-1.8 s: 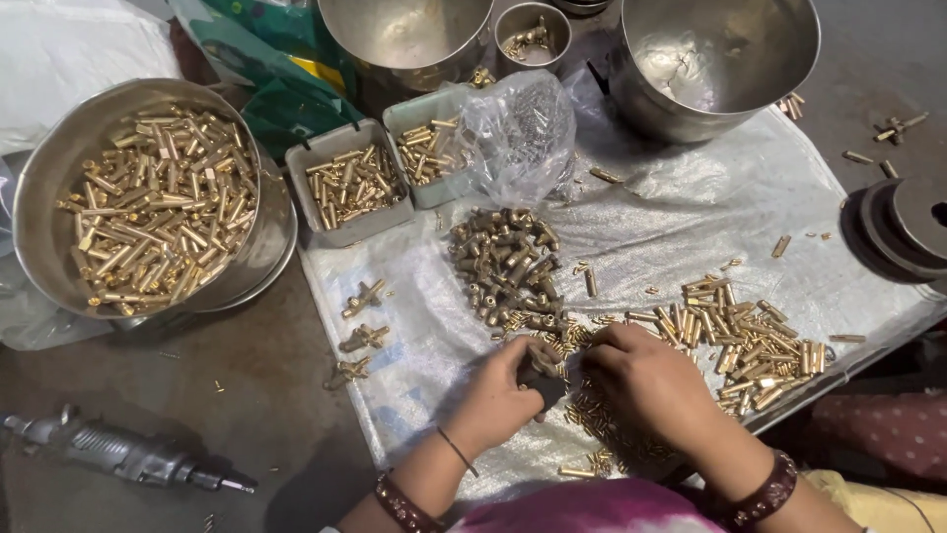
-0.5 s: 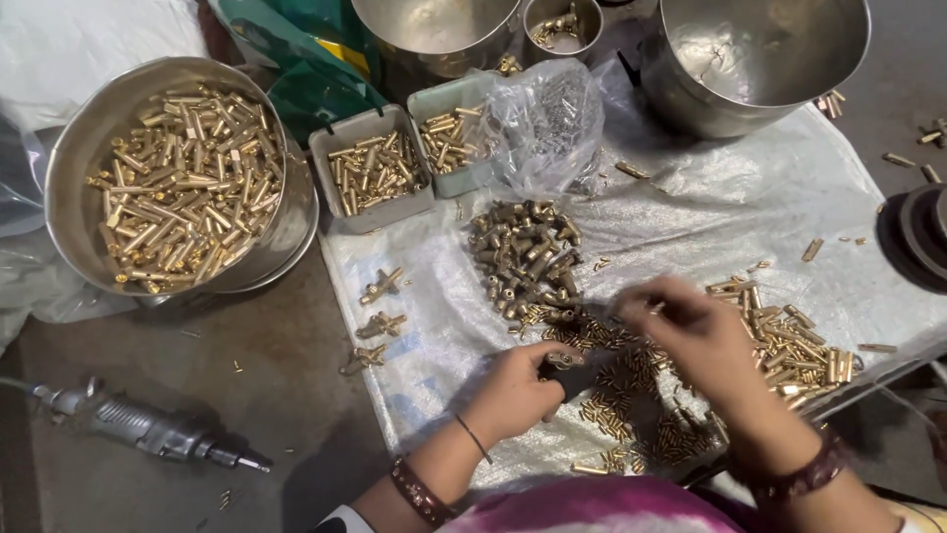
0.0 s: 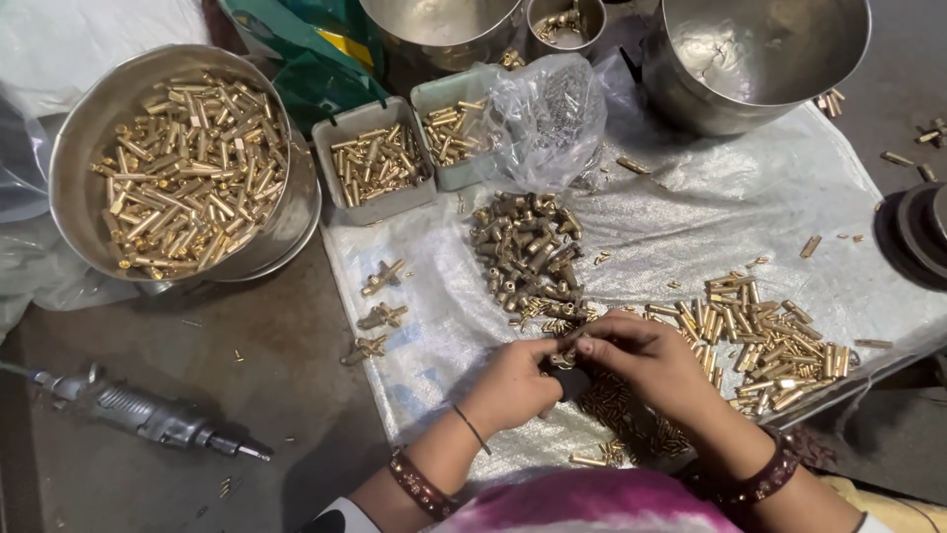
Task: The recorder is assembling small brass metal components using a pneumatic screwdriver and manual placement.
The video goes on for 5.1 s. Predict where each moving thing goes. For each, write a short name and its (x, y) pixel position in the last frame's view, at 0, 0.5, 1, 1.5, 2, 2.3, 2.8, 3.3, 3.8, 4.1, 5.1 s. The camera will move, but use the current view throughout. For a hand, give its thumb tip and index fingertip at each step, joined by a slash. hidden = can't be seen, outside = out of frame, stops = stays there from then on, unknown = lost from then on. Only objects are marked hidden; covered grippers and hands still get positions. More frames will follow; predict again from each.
brass valve body: (562, 358) (553, 379) (546, 370) (532, 362) (538, 369) (444, 302) (382, 281) stops
brass valve body: hidden hidden hidden hidden hidden hidden hidden (590, 298) (539, 377) (522, 368) (463, 363)
left hand: (568, 385)/(579, 357) (567, 359)/(575, 376) (554, 338)/(566, 360) (529, 320)/(548, 336) (540, 335)/(555, 340) (468, 314)/(457, 296) (537, 389)/(552, 355) (516, 386)/(540, 364) (550, 409)/(559, 366) (549, 393)/(551, 361) (483, 383)/(496, 363)
right hand: (586, 350)/(576, 342) (617, 286)/(610, 265) (604, 261)/(608, 250) (572, 353)/(565, 330) (561, 361)/(568, 341) (579, 353)/(586, 335) (564, 295)/(576, 253) (587, 313)/(596, 290) (581, 341)/(574, 319) (637, 320)/(625, 295) unknown

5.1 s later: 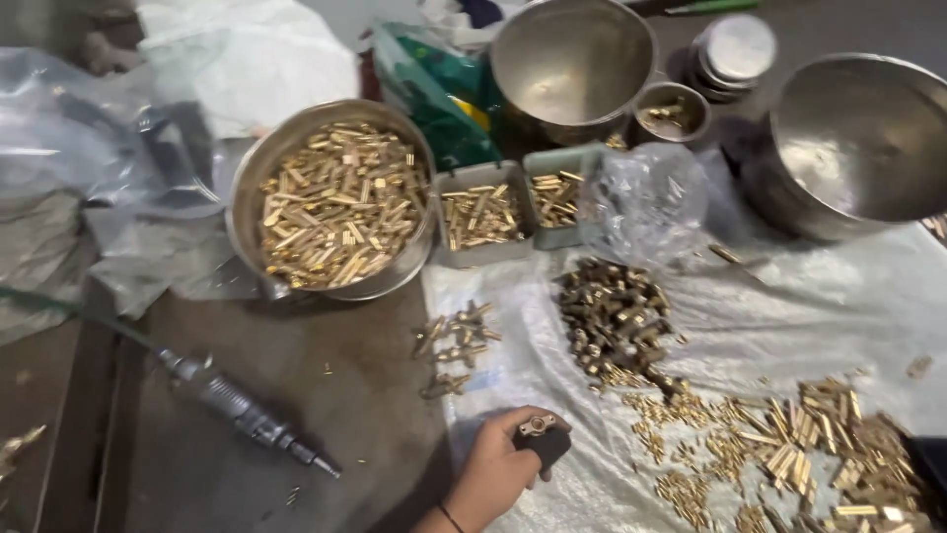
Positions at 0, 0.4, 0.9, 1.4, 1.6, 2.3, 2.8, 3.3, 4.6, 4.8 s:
brass valve body: (537, 425) (541, 430) (537, 421) (572, 433) (575, 441) (569, 428) (593, 422) (602, 439) (558, 418) (580, 393)
cylindrical brass stem: hidden hidden hidden hidden hidden hidden (644, 443) (618, 424) hidden hidden
left hand: (555, 449)/(570, 430) (557, 449)/(567, 431) (554, 442)/(566, 423) (584, 454)/(590, 434) (588, 468)/(600, 443) (589, 450)/(602, 433) (593, 454)/(612, 420) (593, 473)/(614, 436) (562, 386)/(582, 429) (569, 352)/(595, 403)

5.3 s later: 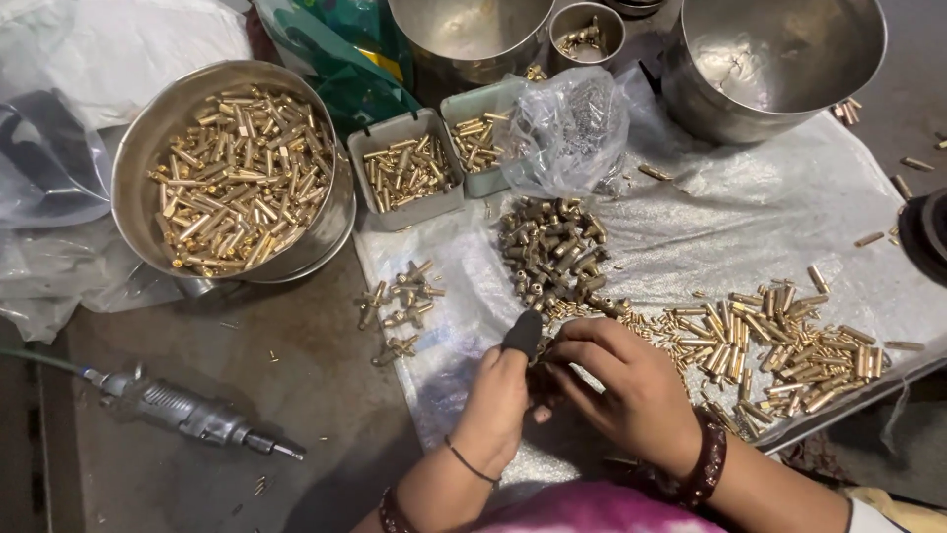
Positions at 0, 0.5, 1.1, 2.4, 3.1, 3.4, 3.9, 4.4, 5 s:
brass valve body: (536, 370) (547, 396) hidden hidden hidden hidden hidden hidden hidden
brass valve body: hidden hidden (556, 380) (544, 364) (552, 367) (550, 374) (538, 407) (536, 398) (521, 395)
left hand: (522, 337)/(544, 351) (548, 357)/(563, 375) (565, 403)/(569, 370) (566, 390)/(579, 365) (553, 398)/(555, 362) (552, 403)/(563, 375) (552, 372)/(564, 393) (546, 354)/(558, 390) (518, 349)/(541, 362)
right hand: (556, 372)/(557, 350) (599, 340)/(604, 318) (687, 286)/(689, 268) (744, 265)/(758, 248) (588, 352)/(575, 336) (572, 365)/(562, 347) (619, 305)/(615, 289) (622, 284)/(624, 268) (543, 380)/(543, 360)

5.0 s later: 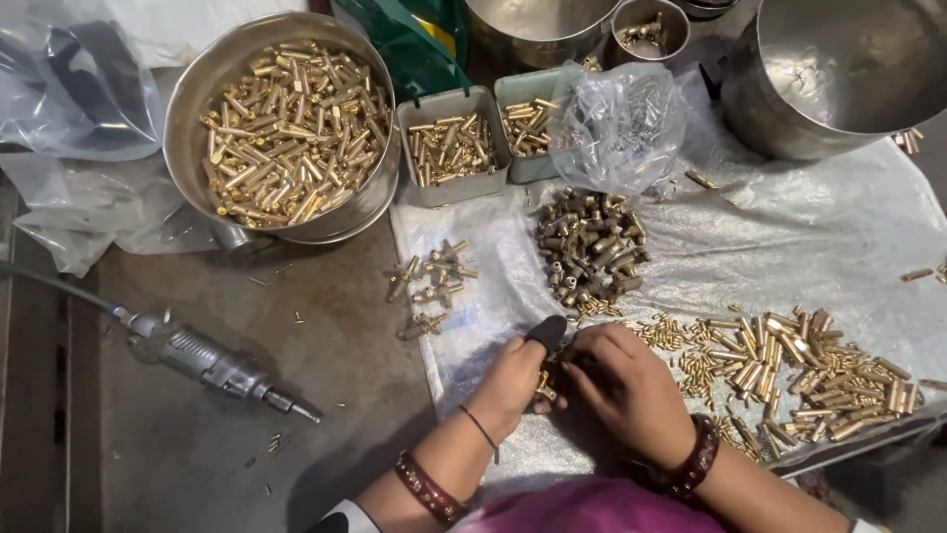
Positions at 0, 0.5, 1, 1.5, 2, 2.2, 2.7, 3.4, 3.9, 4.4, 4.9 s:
brass valve body: (545, 385) (480, 275) (438, 278) stops
brass valve body: hidden (635, 298) (579, 357) (588, 383) (595, 375) (599, 373) (598, 378) (592, 382) (592, 377) (586, 364) (585, 371)
left hand: (547, 339)/(568, 354) (510, 294)/(495, 273) (580, 396)/(585, 349) (597, 406)/(610, 387) (591, 404)/(608, 369) (593, 405)/(609, 373) (592, 407)/(600, 384) (591, 401)/(606, 365) (592, 402)/(609, 373) (591, 394)/(609, 362) (598, 387)/(600, 389)
right hand: (574, 371)/(577, 351) (633, 320)/(637, 298) (638, 322)/(641, 290) (833, 332)/(841, 321) (691, 345)/(691, 320) (664, 364)/(658, 336) (630, 396)/(616, 372) (623, 388)/(617, 370) (736, 323)/(741, 304) (630, 354)/(619, 340) (606, 373)/(602, 352)

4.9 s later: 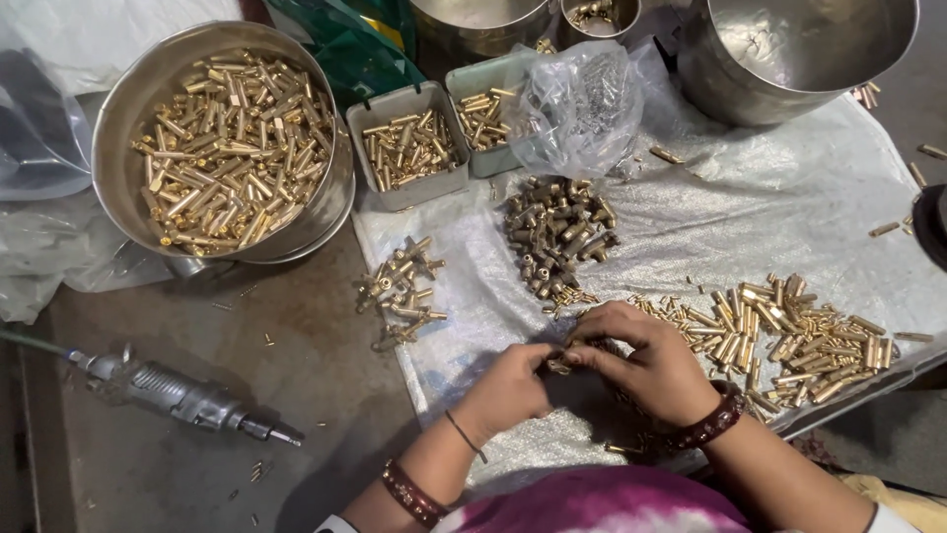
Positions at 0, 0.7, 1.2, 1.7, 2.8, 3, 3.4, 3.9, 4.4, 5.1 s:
brass valve body: (559, 361) (533, 358) (533, 365) (543, 377) hidden hidden (447, 311) (427, 350) stops
brass valve body: hidden hidden hidden (579, 301) (524, 333) (516, 329) (453, 303) (544, 358) (549, 361) (539, 355)
left hand: (572, 377)/(575, 378) (536, 325)/(556, 352) (527, 325)/(546, 347) (546, 338)/(560, 351) (568, 355)/(567, 320) (560, 348)/(552, 311) (480, 317)/(465, 287) (554, 382)/(556, 345) (556, 382)/(567, 360) (547, 385)/(570, 359)
right hand: (577, 363)/(571, 342) (597, 368)/(595, 349) (556, 357)/(561, 336) (590, 298)/(590, 283) (688, 355)/(702, 332) (667, 380)/(670, 352) (670, 358)/(679, 341) (585, 373)/(576, 354) (597, 348)/(595, 326) (708, 308)/(720, 294)

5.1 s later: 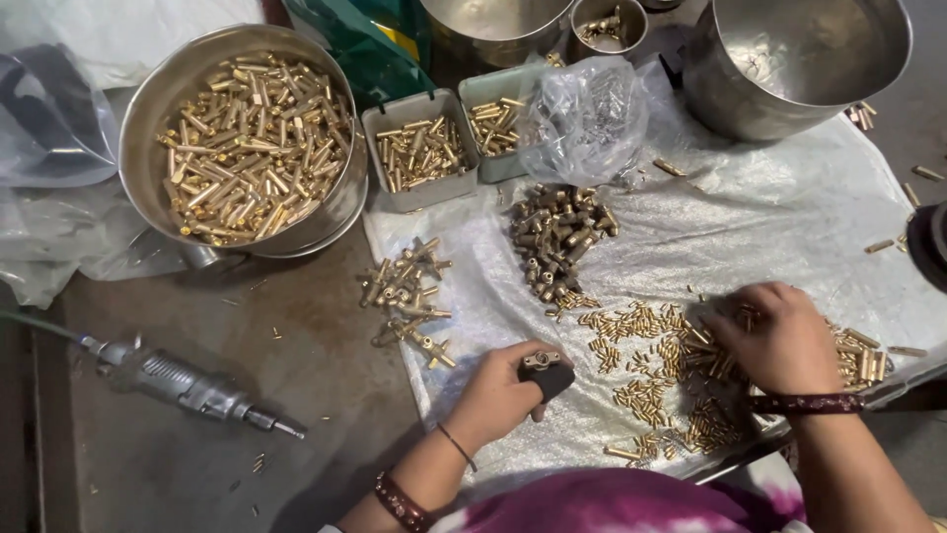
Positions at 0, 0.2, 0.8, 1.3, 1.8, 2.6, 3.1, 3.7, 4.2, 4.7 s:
brass valve body: (540, 360) (533, 358) (539, 364) (544, 361) (533, 384) (516, 359) (516, 372) (518, 378) hidden hidden
cylindrical brass stem: hidden hidden (567, 339) (548, 351) hidden hidden hidden hidden hidden hidden
left hand: (548, 390)/(571, 365) (547, 377)/(552, 348) (539, 394)/(554, 356) (546, 391)/(554, 381) (536, 360)/(551, 371) (513, 321)/(531, 365) (507, 342)/(525, 350) (523, 346)/(547, 361) (520, 372)/(551, 356) (539, 372)/(556, 353)
right hand: (707, 318)/(718, 305) (609, 303)/(603, 280) (573, 351)/(559, 330) (563, 356)/(548, 338) (632, 298)/(631, 277) (581, 335)/(579, 318) (536, 365)/(536, 346) (572, 299)/(570, 262) (577, 298)/(581, 263) (573, 307)/(579, 286)

